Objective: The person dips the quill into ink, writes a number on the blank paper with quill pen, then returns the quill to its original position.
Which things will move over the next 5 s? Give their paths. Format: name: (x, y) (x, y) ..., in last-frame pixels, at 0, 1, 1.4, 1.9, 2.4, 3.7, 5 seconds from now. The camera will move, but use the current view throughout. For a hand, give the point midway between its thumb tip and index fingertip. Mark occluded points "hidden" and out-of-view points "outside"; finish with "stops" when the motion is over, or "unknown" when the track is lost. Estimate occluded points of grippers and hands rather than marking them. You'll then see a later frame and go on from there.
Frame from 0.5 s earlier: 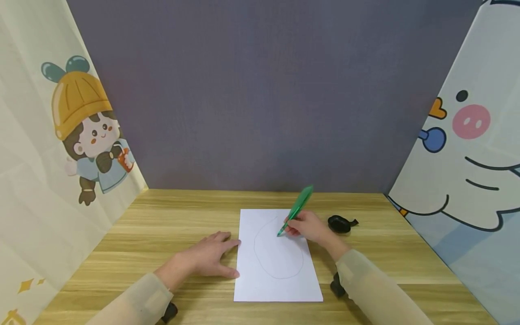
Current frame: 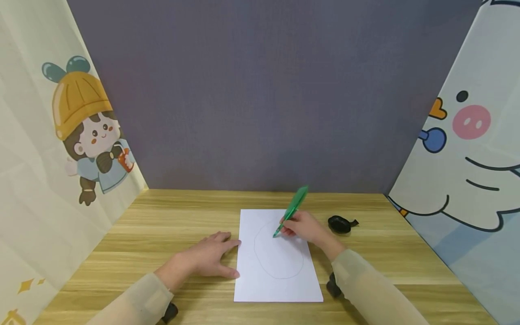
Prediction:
green feather quill pen: (292, 210) (283, 211) (280, 212) (277, 213) (273, 216) (273, 219) (310, 216)
right hand: (285, 225) (277, 228) (273, 229) (270, 231) (266, 236) (266, 238) (302, 233)

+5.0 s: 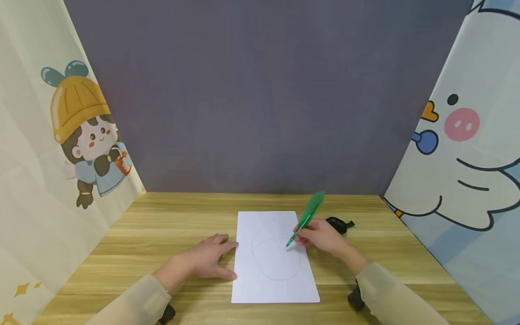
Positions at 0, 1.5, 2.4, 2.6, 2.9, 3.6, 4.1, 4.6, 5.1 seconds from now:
green feather quill pen: (306, 218) (355, 213) (364, 231) (362, 232) (360, 235) (365, 248) (363, 250) stops
right hand: (299, 234) (344, 227) (357, 222) (359, 220) (361, 223) (366, 234) (360, 237) (358, 238) unknown

